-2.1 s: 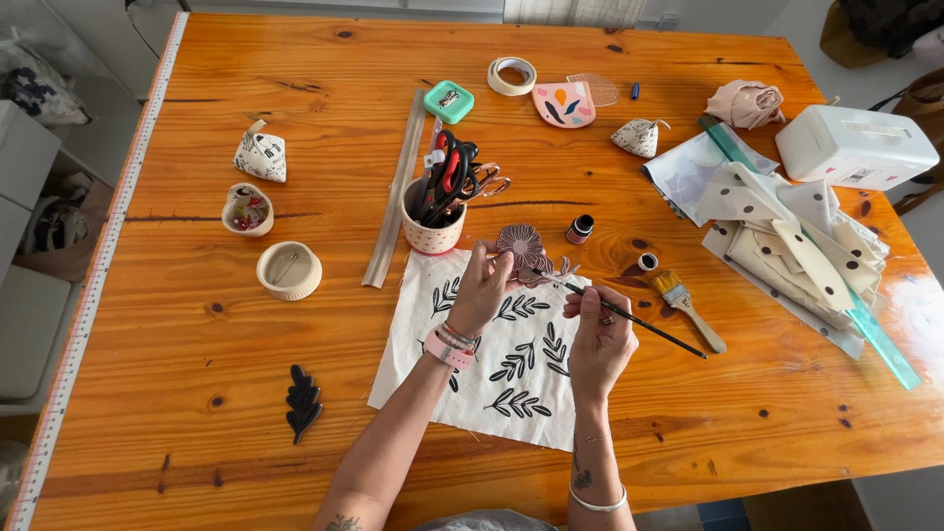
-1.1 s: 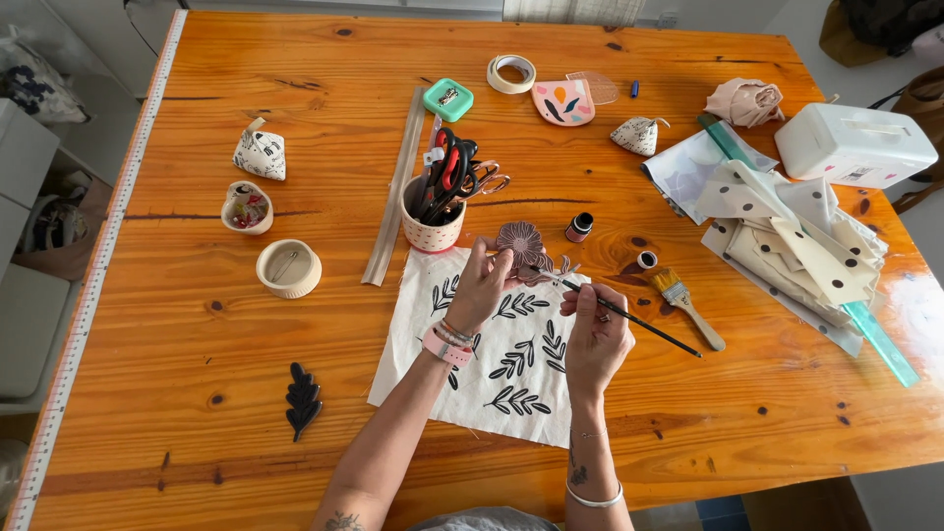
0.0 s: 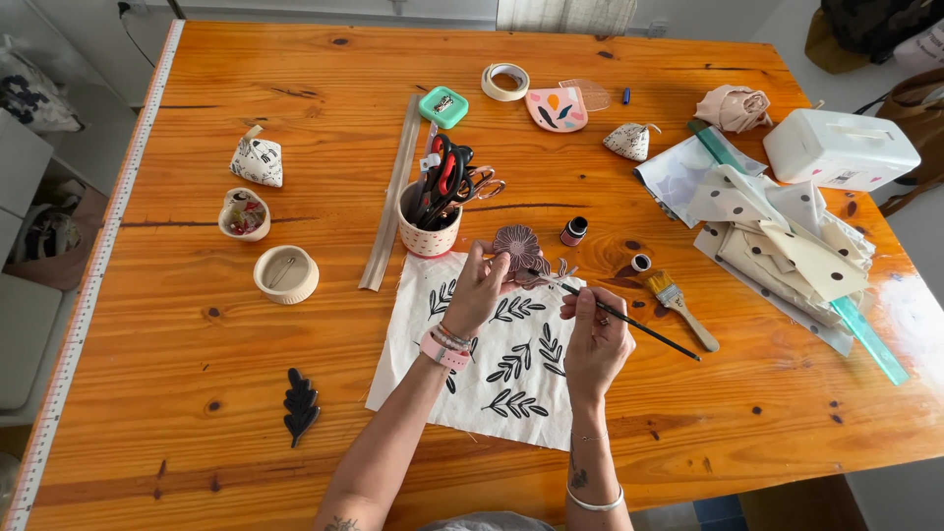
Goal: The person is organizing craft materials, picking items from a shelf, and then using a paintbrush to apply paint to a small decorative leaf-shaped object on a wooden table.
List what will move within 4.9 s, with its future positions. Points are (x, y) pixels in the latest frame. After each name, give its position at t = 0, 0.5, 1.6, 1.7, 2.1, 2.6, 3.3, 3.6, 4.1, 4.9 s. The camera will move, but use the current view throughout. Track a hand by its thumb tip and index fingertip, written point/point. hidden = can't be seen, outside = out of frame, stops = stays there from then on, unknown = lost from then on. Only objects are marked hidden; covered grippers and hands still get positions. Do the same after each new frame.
thin black paintbrush: (615, 313) (618, 312) (594, 319) (599, 319) (600, 317) (606, 306) (646, 228) (607, 205) (649, 216) (680, 239)
right hand: (590, 292)/(582, 294) (596, 292)/(588, 294) (565, 293)/(561, 290) (565, 294)/(561, 290) (569, 293)/(565, 291) (579, 291)/(573, 291) (630, 218)/(625, 225) (591, 204)/(594, 216) (632, 207)/(625, 218) (675, 227)/(656, 239)

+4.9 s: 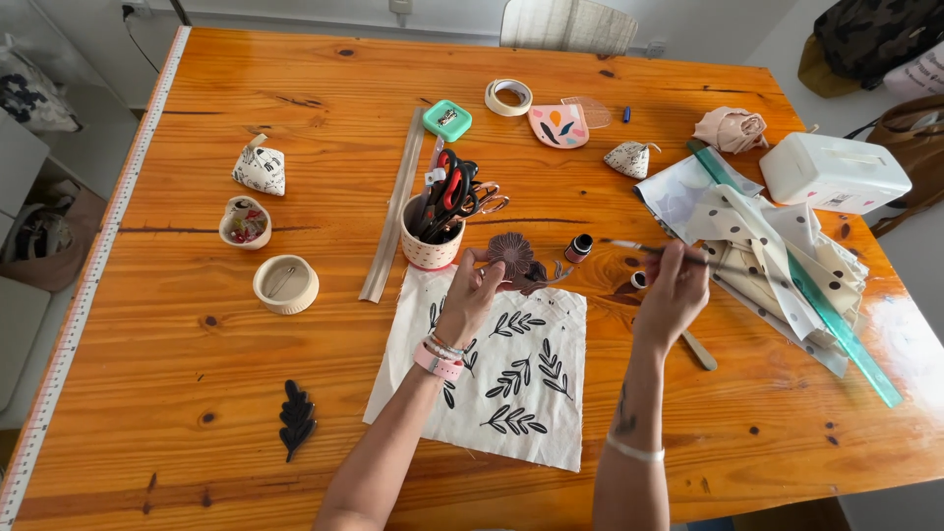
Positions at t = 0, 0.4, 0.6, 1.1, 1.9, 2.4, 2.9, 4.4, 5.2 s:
thin black paintbrush: (680, 257) (624, 312) (619, 313) (620, 312) (623, 318) (628, 320) (619, 315) (625, 325) (617, 321)
right hand: (675, 245)/(656, 256) (600, 292)/(587, 290) (591, 288)/(580, 286) (596, 292)/(585, 290) (592, 293)/(584, 291) (598, 299)/(588, 299) (594, 296)/(587, 297) (591, 306)/(578, 303) (586, 302)/(575, 301)

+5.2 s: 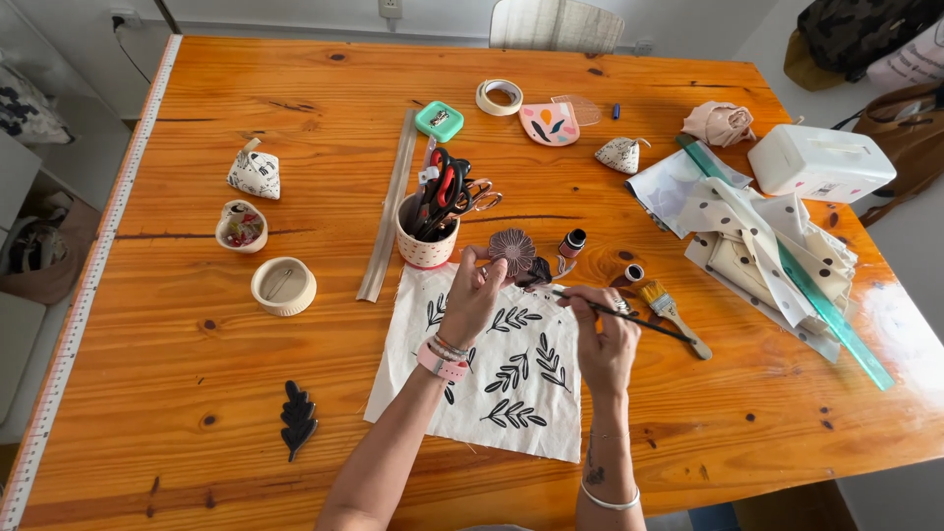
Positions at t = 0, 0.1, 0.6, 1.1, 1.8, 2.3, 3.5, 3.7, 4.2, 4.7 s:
thin black paintbrush: (612, 311) (630, 310) (605, 318) (589, 325) (626, 240) (626, 217) (685, 258) (637, 301) (630, 306) (604, 313)
right hand: (581, 294)/(571, 293) (597, 295)/(584, 293) (578, 301)/(569, 297) (561, 302)/(553, 299) (615, 233)/(611, 238) (606, 214)/(605, 224) (663, 242)/(652, 253) (615, 278)/(608, 291) (594, 287)/(589, 294) (575, 293)/(575, 299)

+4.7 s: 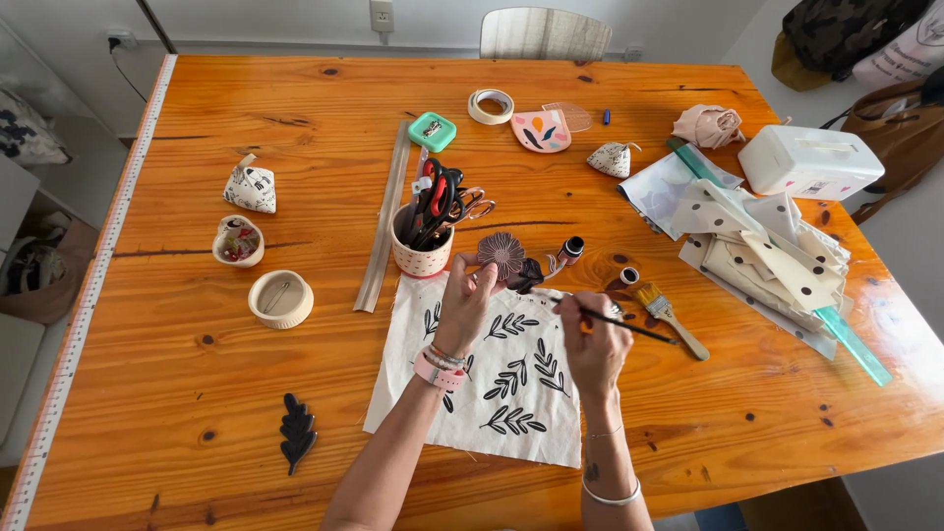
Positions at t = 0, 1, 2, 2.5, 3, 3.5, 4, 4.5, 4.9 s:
thin black paintbrush: (597, 316) (617, 307) (630, 290) (626, 287) (621, 282) (609, 284) (609, 292) (639, 294) (647, 298)
right hand: (568, 297)/(568, 303) (587, 291)/(585, 297) (598, 271)/(592, 280) (591, 270)/(588, 278) (582, 265)/(577, 275) (570, 268)/(567, 277) (579, 276)/(573, 284) (609, 272)/(596, 280) (612, 277)/(598, 286)

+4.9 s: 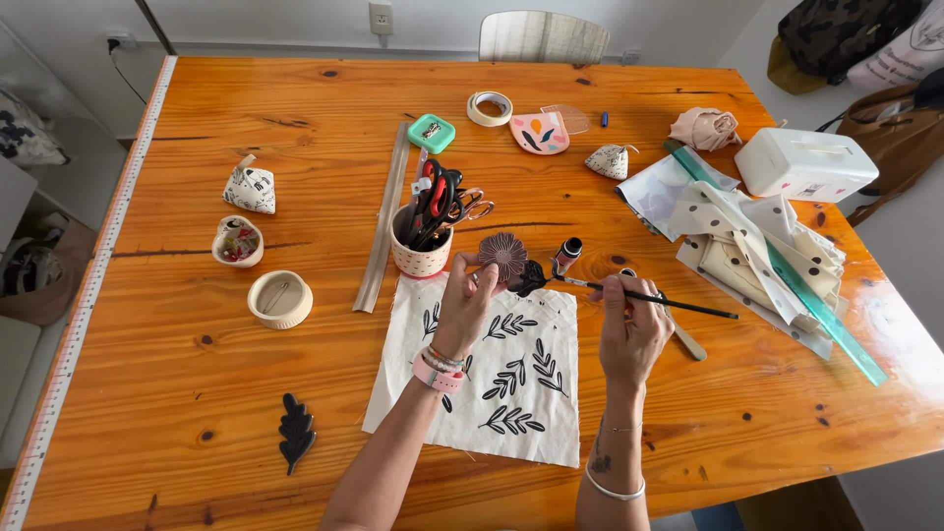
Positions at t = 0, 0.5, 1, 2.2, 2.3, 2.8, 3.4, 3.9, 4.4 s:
thin black paintbrush: (645, 296) (649, 293) (664, 292) (648, 307) (649, 309) (615, 334) (638, 310) (647, 302) (608, 227)
right hand: (610, 276)/(596, 285) (620, 276)/(604, 287) (633, 273)/(616, 275) (617, 281)/(606, 278) (617, 282)/(606, 278) (582, 307)/(576, 302) (606, 286)/(594, 286) (617, 284)/(602, 290) (590, 221)/(592, 232)

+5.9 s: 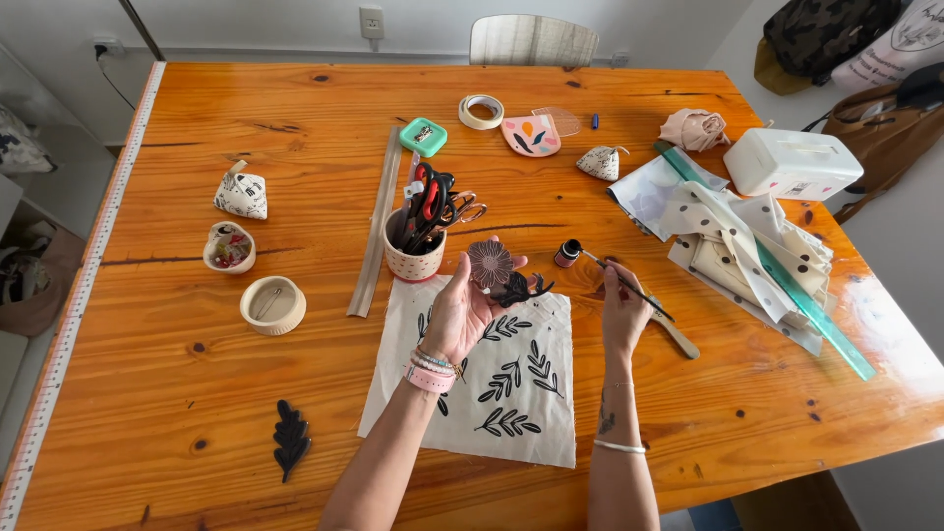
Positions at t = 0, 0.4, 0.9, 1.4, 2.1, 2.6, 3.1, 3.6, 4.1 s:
thin black paintbrush: (625, 285) (670, 307) (629, 303) (629, 301) (630, 301) (637, 303) (637, 304) (628, 305) (649, 307)
right hand: (611, 270)/(608, 265) (647, 288)/(622, 293) (599, 285)/(585, 288) (595, 283)/(581, 286) (599, 286)/(584, 289) (603, 287)/(586, 290) (602, 289)/(585, 295) (592, 293)/(578, 300) (616, 294)/(595, 302)

